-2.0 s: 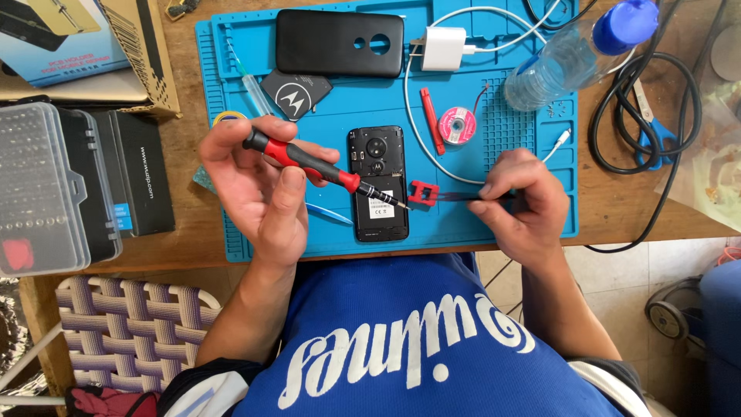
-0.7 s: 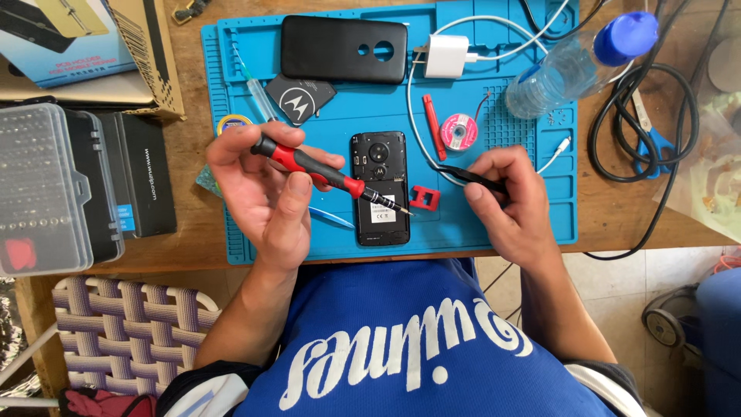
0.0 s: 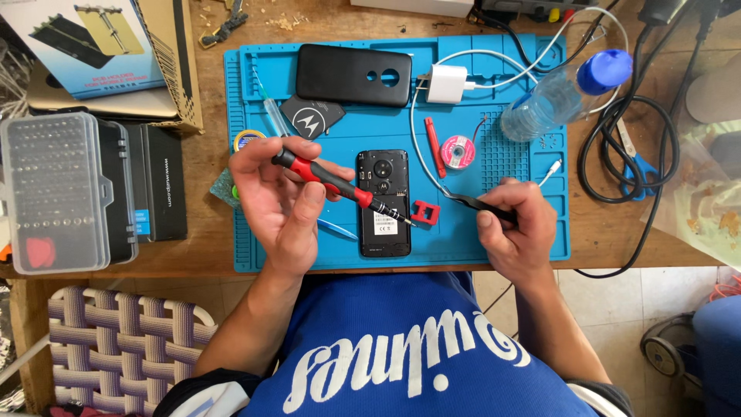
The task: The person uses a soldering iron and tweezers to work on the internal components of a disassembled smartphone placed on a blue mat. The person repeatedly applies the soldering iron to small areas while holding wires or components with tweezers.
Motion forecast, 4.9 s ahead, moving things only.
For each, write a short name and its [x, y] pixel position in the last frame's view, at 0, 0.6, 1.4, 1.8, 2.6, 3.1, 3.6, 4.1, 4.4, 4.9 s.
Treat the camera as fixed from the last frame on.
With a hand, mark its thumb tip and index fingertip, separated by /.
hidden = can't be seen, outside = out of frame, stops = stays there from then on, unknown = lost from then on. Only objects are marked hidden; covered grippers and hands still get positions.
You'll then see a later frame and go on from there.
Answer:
black curved tweezers: [480, 206] [476, 200] [478, 207] [490, 220] [472, 216] [465, 216] [481, 222] [473, 225] [472, 227] [467, 227]
left hand: [313, 186]/[278, 150] [314, 186]/[280, 151] [311, 190]/[269, 145] [305, 187]/[257, 138] [306, 184]/[260, 135] [306, 184]/[260, 135] [302, 183]/[258, 135] [299, 179]/[262, 138] [301, 176]/[264, 138] [302, 177]/[268, 137]
right hand: [482, 211]/[488, 204] [466, 207]/[484, 191] [463, 202]/[483, 203] [462, 217]/[498, 228] [451, 220]/[491, 233] [448, 220]/[484, 229] [455, 218]/[468, 212] [456, 228]/[465, 219] stops

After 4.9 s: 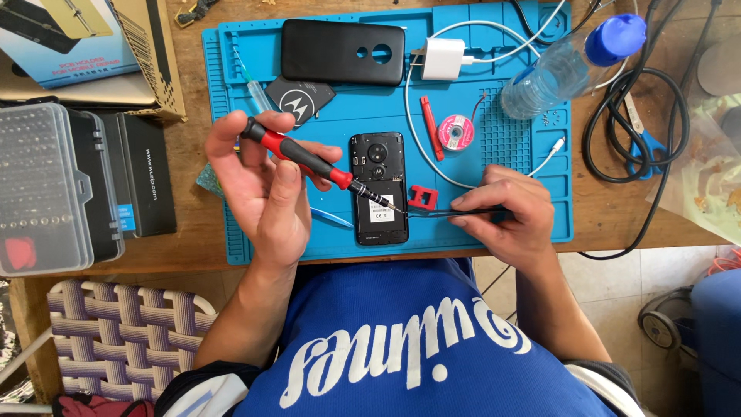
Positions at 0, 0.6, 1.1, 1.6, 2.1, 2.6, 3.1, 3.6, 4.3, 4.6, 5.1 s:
black curved tweezers: [463, 212] [460, 213] [460, 213] [460, 210] [475, 198] [472, 196] [472, 195] [473, 195] [471, 190] stops
right hand: [450, 218]/[459, 206] [447, 219]/[455, 207] [447, 219]/[455, 206] [451, 215]/[460, 205] [465, 198]/[476, 197] [462, 198]/[472, 197] [462, 198]/[473, 196] [464, 197]/[475, 196] [467, 181]/[477, 190] [464, 188]/[473, 189] [462, 191]/[471, 186]

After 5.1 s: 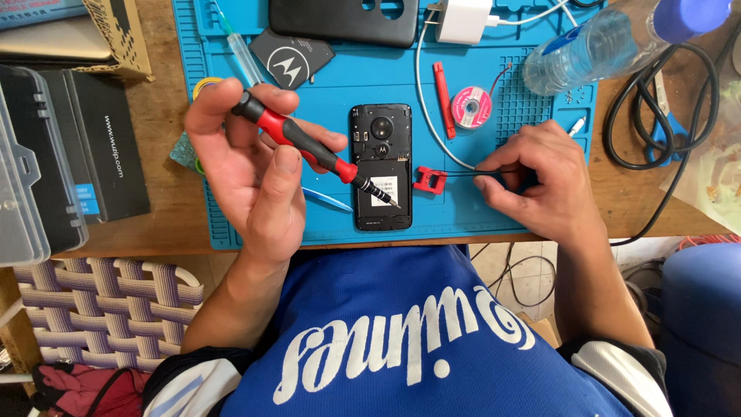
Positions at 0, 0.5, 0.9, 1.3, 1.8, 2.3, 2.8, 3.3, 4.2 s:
red and black precision screwdriver: [321, 154] [293, 166] [373, 173] [400, 174] [405, 170] stops
black curved tweezers: [486, 173] [493, 169] [496, 180] [492, 182] [493, 181] [497, 182] [525, 172] [552, 158] [500, 185]
left hand: [287, 151]/[237, 93] [301, 157]/[300, 113] [398, 176]/[399, 138] [389, 180]/[437, 136] [390, 173]/[444, 136] [392, 173]/[446, 137] [425, 187]/[448, 136] [432, 184]/[449, 128] [432, 185]/[438, 133]
right hand: [476, 176]/[486, 171] [487, 171]/[498, 165] [483, 179]/[494, 181] [475, 182]/[489, 182] [478, 181]/[493, 180] [482, 182]/[492, 178] [505, 169]/[526, 164] [530, 169]/[531, 157] [502, 192]/[492, 179]

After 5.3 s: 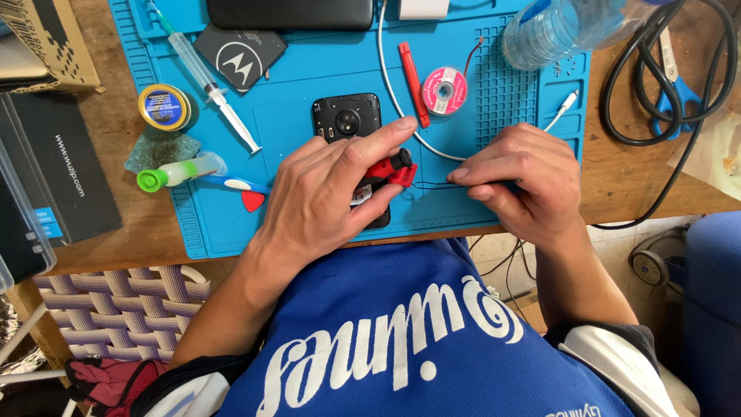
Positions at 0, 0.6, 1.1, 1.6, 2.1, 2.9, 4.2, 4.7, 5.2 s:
red and black precision screwdriver: [377, 170] [369, 185] [349, 189] [353, 195] [353, 193] [358, 183] [337, 213] stops
black curved tweezers: [475, 184] [494, 175] [486, 175] [475, 181] [483, 180] [507, 163] [474, 205] [470, 216] [469, 219]
left hand: [403, 176]/[404, 128] [397, 179]/[400, 129] [409, 205]/[372, 176] [405, 191]/[383, 184] [392, 181]/[381, 181] [393, 175]/[379, 169] [397, 220]/[382, 209] [398, 224]/[381, 211] [398, 228]/[381, 213]
right hand: [474, 189]/[463, 178] [506, 179]/[490, 167] [514, 178]/[493, 162] [497, 179]/[479, 168] [504, 182]/[486, 171] [529, 168]/[507, 153] [492, 218]/[507, 199] [483, 226]/[495, 207] [480, 227]/[495, 210]

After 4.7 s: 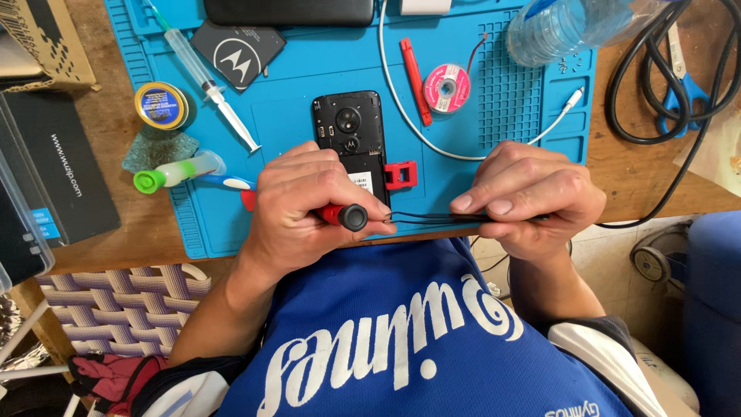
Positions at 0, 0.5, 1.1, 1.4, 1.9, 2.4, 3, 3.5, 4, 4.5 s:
red and black precision screwdriver: [331, 214] [334, 217] [336, 214] [332, 203] [351, 180] [360, 184] [360, 199] [287, 162] [274, 161] [275, 159]
black curved tweezers: [472, 218] [472, 221] [471, 216] [474, 209] [477, 185] [488, 170] [513, 151] [511, 163] [429, 208] [417, 207]
small red magnetizer block: [401, 175] [401, 175] [401, 175] [401, 175] [401, 175] [401, 175] [409, 181] [367, 162] [351, 144] [354, 147]
left hand: [399, 226]/[382, 213] [399, 230]/[382, 215] [400, 228]/[383, 211] [403, 225]/[387, 192] [400, 189]/[367, 160] [397, 188]/[358, 178] [397, 200]/[356, 190] [337, 163]/[307, 158] [310, 151]/[292, 151] [314, 151]/[294, 151]
right hand: [486, 229]/[499, 209] [483, 229]/[498, 212] [481, 222]/[499, 205] [489, 215]/[502, 198] [461, 188]/[479, 183] [487, 175]/[506, 168] [536, 158]/[547, 143] [522, 176]/[539, 163] [431, 219]/[458, 229] [420, 216]/[445, 230]

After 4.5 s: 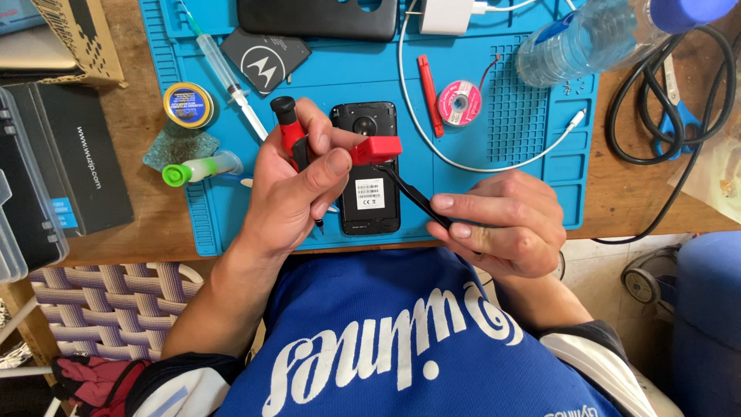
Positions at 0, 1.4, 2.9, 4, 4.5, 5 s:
red and black precision screwdriver: [301, 158] [299, 159] [344, 179] [349, 180] [351, 180] [390, 201]
black curved tweezers: [432, 210] [461, 213] [719, 161] [641, 161] [639, 166] [614, 173]
small red magnetizer block: [376, 149] [379, 147] [421, 159] [419, 162] [420, 162] [460, 181]
left hand: [340, 151]/[318, 152] [349, 157]/[316, 150] [402, 180]/[365, 160] [401, 183]/[365, 165] [401, 183]/[368, 166] [443, 206]/[418, 180]
right hand: [433, 219]/[459, 231] [464, 215]/[492, 223] outside [628, 156]/[655, 160] [631, 158]/[658, 168] [656, 161]/[668, 164]

